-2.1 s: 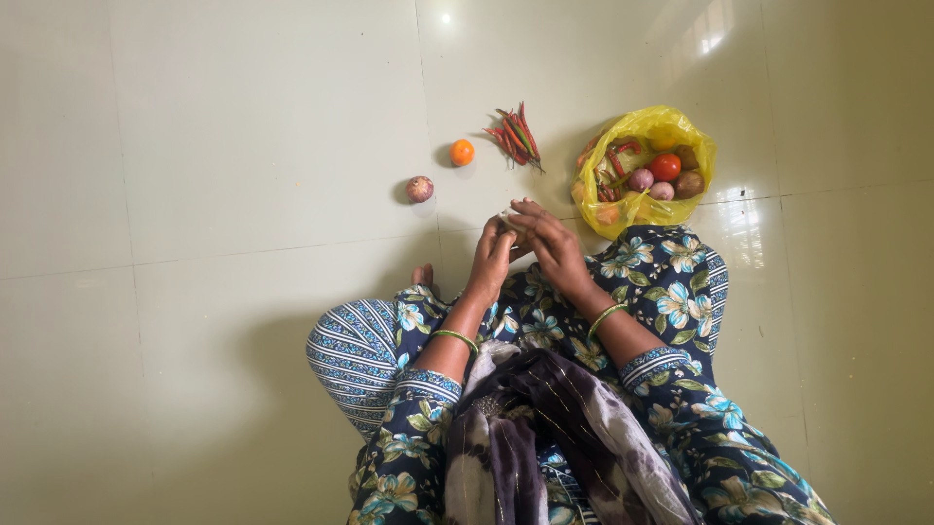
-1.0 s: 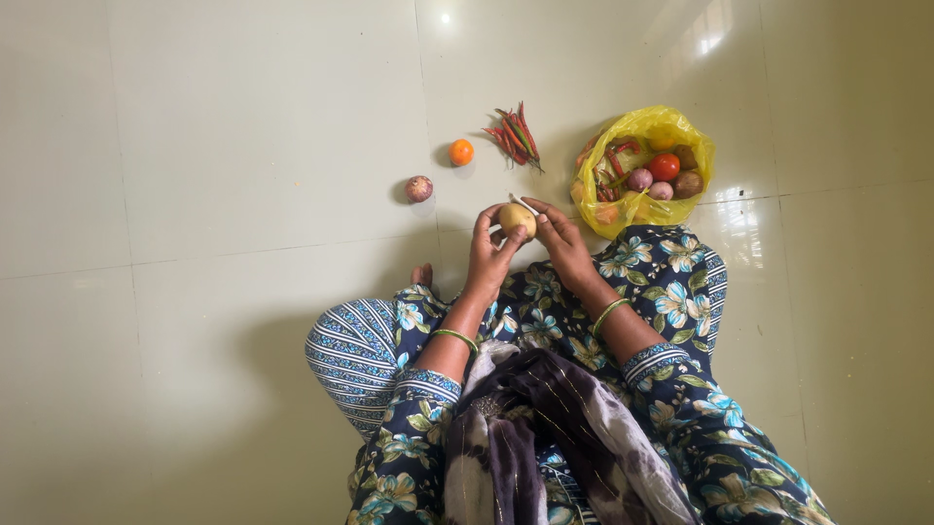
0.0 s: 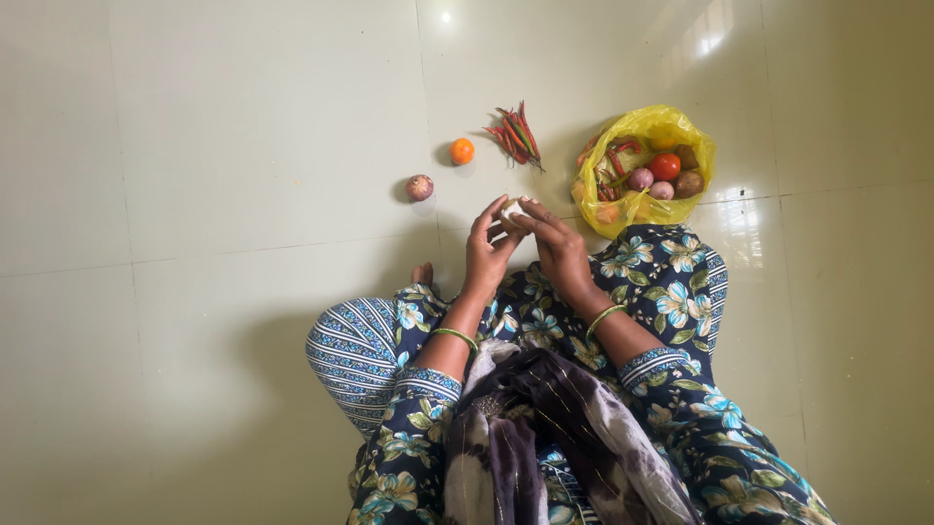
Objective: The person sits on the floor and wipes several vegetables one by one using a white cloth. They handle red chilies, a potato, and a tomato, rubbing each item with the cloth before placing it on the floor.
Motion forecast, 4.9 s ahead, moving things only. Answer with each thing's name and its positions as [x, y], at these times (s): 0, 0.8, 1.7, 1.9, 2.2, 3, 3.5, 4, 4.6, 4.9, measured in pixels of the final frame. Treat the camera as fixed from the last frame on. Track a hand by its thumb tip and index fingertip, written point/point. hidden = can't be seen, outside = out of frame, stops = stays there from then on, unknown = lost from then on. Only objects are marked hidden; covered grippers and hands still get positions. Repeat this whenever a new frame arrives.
light brown potato: [511, 220] [524, 218] [512, 217] [518, 222] [527, 230] [515, 213] [515, 219] [514, 220] [543, 228] [549, 224]
small white cloth: [514, 210] [536, 202] [517, 212] [523, 213] [532, 224] [539, 219] [533, 215] [517, 218] [547, 209] [551, 202]
left hand: [524, 231]/[507, 197] [530, 238]/[492, 190] [524, 234]/[490, 192] [530, 237]/[497, 193] [536, 246]/[507, 195] [526, 230]/[503, 195] [531, 234]/[508, 204] [528, 232]/[503, 213] [555, 249]/[534, 217] [552, 244]/[534, 212]
right hand: [538, 234]/[515, 212] [544, 218]/[533, 205] [539, 233]/[518, 213] [541, 231]/[519, 213] [548, 226]/[530, 215] [540, 220]/[535, 207] [538, 223]/[535, 209] [529, 230]/[520, 212] [559, 206]/[539, 202] [567, 202]/[540, 200]

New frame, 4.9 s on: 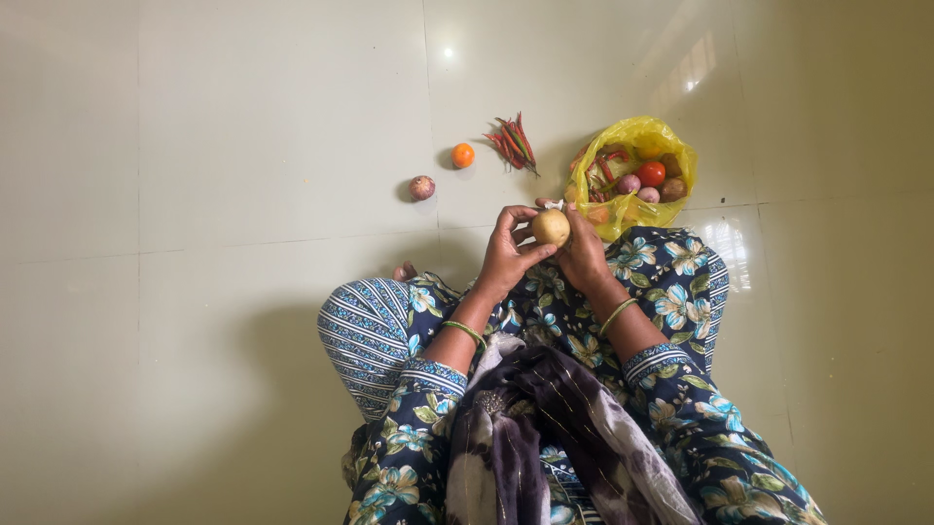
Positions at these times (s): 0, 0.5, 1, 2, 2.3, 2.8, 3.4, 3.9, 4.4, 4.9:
light brown potato: [550, 227] [528, 217] [519, 227] [508, 218] [515, 235] [525, 227] [503, 207] [514, 225] [524, 220] [508, 208]
small white cloth: [553, 206] [542, 202] [520, 215] [522, 210] [513, 222] [523, 205] [521, 202] [512, 209] [524, 198] [527, 203]
left hand: [553, 247]/[535, 215] [530, 232]/[515, 204] [527, 238]/[515, 209] [513, 226]/[497, 207] [523, 242]/[514, 222] [526, 240]/[514, 212] [507, 216]/[489, 196] [522, 234]/[508, 212] [525, 234]/[511, 204] [511, 219]/[492, 195]
right hand: [569, 206]/[542, 204] [552, 212]/[538, 199] [532, 217]/[517, 210] [527, 232]/[525, 198] [526, 228]/[508, 217] [549, 208]/[522, 208] [527, 221]/[522, 192] [526, 218]/[509, 204] [549, 204]/[525, 200] [530, 217]/[527, 197]

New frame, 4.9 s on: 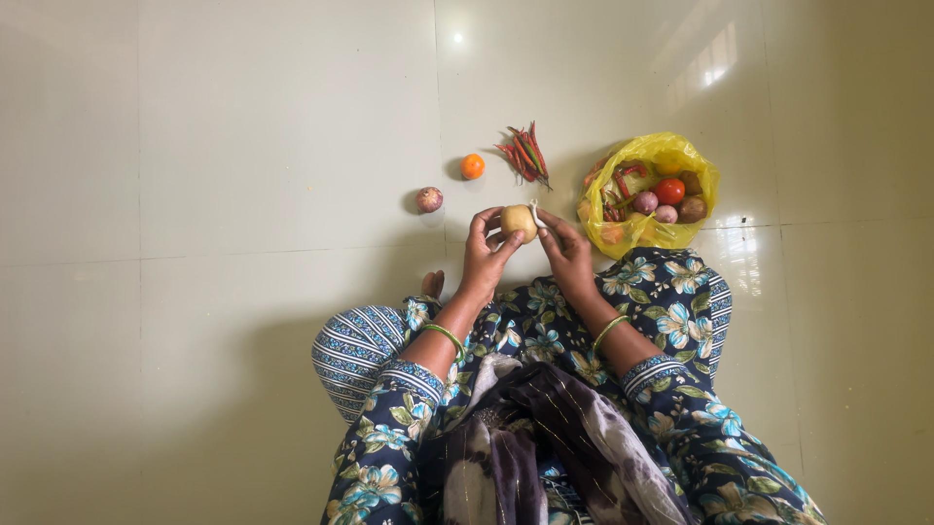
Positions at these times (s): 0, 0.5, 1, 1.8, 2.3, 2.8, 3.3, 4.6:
light brown potato: [518, 223] [510, 224] [525, 231] [517, 233] [527, 236] [489, 216] [456, 200] [452, 181]
small white cloth: [537, 219] [525, 221] [541, 217] [534, 232] [541, 225] [517, 249] stops
purple onion: [429, 198] [429, 198] [429, 198] [429, 198] [429, 198] [429, 198] [422, 192] [426, 163]
left hand: [521, 234]/[503, 210] [516, 234]/[499, 218] [524, 239]/[513, 216] [532, 246]/[517, 211] [534, 247]/[522, 216] [505, 226]/[485, 207] [474, 207]/[440, 197] [468, 199]/[441, 167]
right hand: [540, 233]/[538, 212] [537, 238]/[527, 225] [547, 229]/[539, 218] [541, 239]/[538, 228] [546, 233]/[541, 225] [525, 248]/[519, 241] stops

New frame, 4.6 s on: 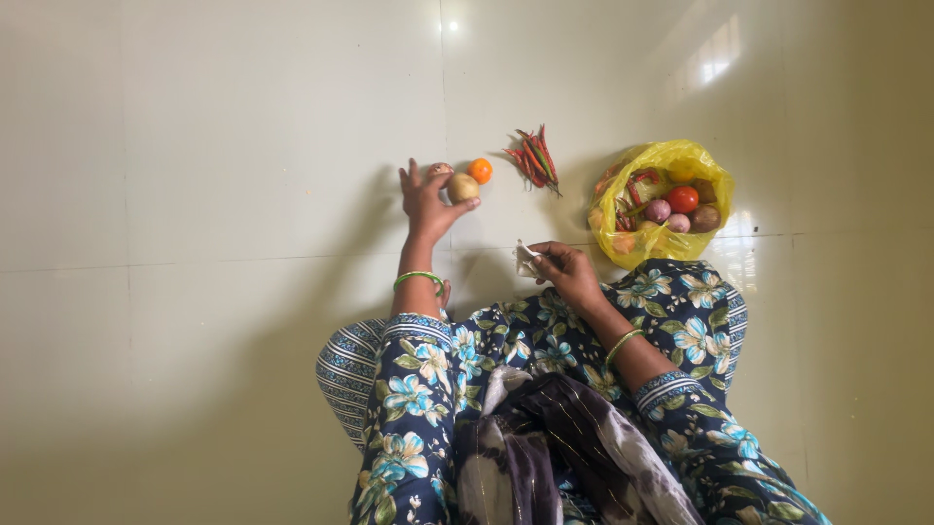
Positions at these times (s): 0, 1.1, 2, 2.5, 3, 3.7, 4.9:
light brown potato: [463, 188] [414, 202] [405, 196] stops
small white cloth: [527, 260] [534, 261] hidden hidden [529, 263] [642, 170] [601, 184]
left hand: [478, 205]/[450, 173] [428, 218]/[408, 194] [507, 187]/[494, 162] [549, 201]/[551, 170] [534, 225]/[530, 206] [515, 261]/[514, 242] [521, 259]/[522, 239]
right hand: [535, 260]/[528, 253] [542, 260]/[537, 253] [489, 311]/[474, 302] [508, 291]/[486, 279] [526, 261]/[523, 244] [633, 188]/[630, 182] [590, 192]/[602, 201]

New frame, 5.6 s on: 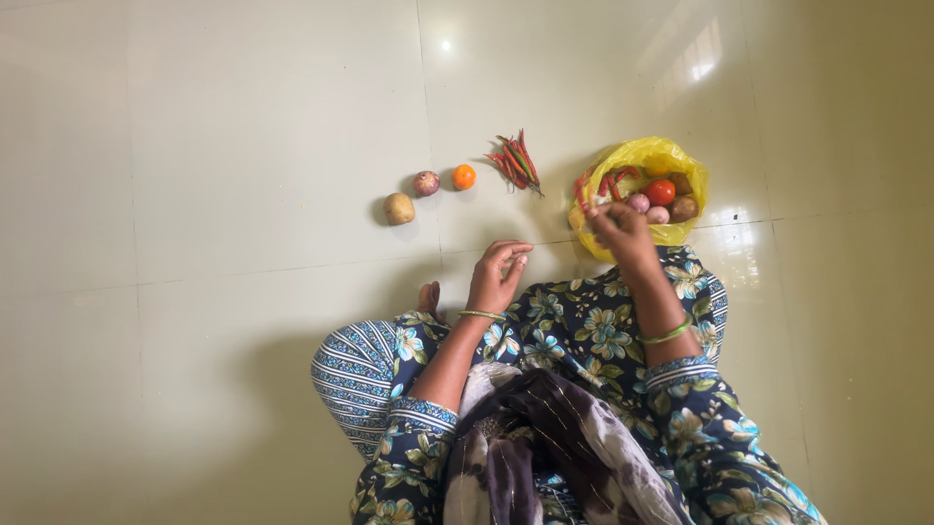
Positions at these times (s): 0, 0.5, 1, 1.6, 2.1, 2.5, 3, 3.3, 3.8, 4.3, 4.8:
small white cloth: [598, 204] [535, 240] [533, 235] [546, 233] [517, 238] [524, 246] [537, 251] [540, 252] [536, 251] [561, 242] [548, 236]
single red chili: [581, 197] [518, 229] [506, 230] [507, 233] [513, 235] [520, 239] [532, 243] [536, 239] [534, 237] [543, 247] [526, 233]
left hand: [525, 256]/[530, 246] [521, 250]/[521, 244] [518, 245]/[519, 246] [516, 246]/[516, 244] [518, 252]/[519, 249] [524, 258]/[519, 254] [531, 264]/[527, 257] [533, 264]/[530, 261] [526, 263]/[527, 257] [537, 269]/[534, 266] [526, 255]/[523, 253]
right hand: [592, 213]/[590, 219] [529, 255]/[535, 251] [527, 251]/[528, 246] [556, 239]/[554, 209] [529, 251]/[525, 241] [527, 255]/[533, 245] [534, 252]/[548, 239] [538, 247]/[551, 234] [534, 250]/[547, 237] [560, 230]/[575, 223] [551, 232]/[562, 218]

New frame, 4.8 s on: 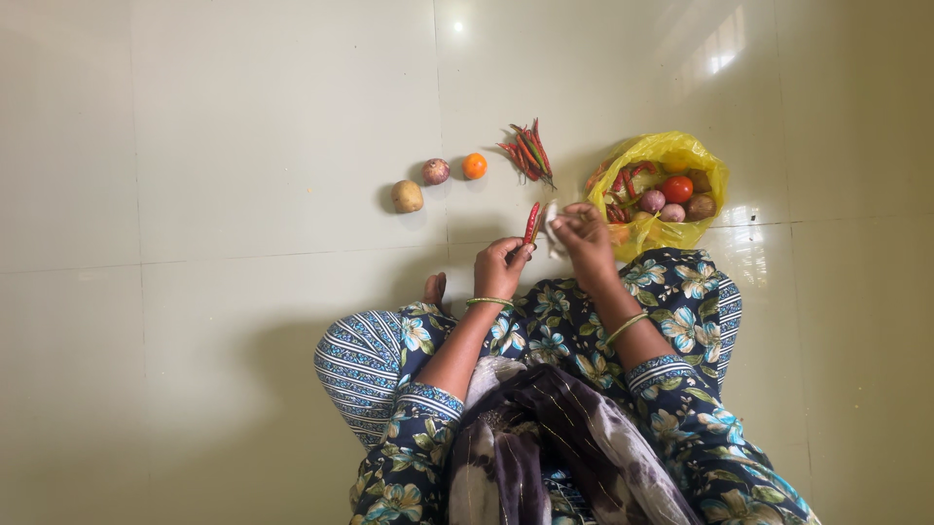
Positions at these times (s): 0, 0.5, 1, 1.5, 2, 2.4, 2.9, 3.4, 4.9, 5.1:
small white cloth: [553, 229] [546, 241] [565, 229] [555, 229] [546, 240] [564, 231] [545, 237] [558, 233] [533, 223] [540, 219]
single red chili: [531, 225] [544, 229] [550, 244] [537, 227] [544, 229] [550, 244] [533, 225] [542, 233] [528, 220] [533, 217]
left hand: [531, 247]/[528, 245] [538, 256]/[534, 252] [544, 265]/[540, 260] [535, 251]/[531, 248] [537, 258]/[532, 253] [543, 264]/[540, 260] [530, 250]/[526, 245] [538, 255]/[535, 250] [526, 245]/[522, 247] [529, 248]/[525, 247]
right hand: [556, 224]/[568, 211] [538, 242]/[553, 222] [563, 221]/[581, 211] [555, 223]/[568, 209] [539, 240]/[556, 221] [564, 219]/[579, 210] [541, 235]/[557, 216] [556, 224]/[572, 213] [526, 234]/[517, 234] [533, 228]/[519, 232]

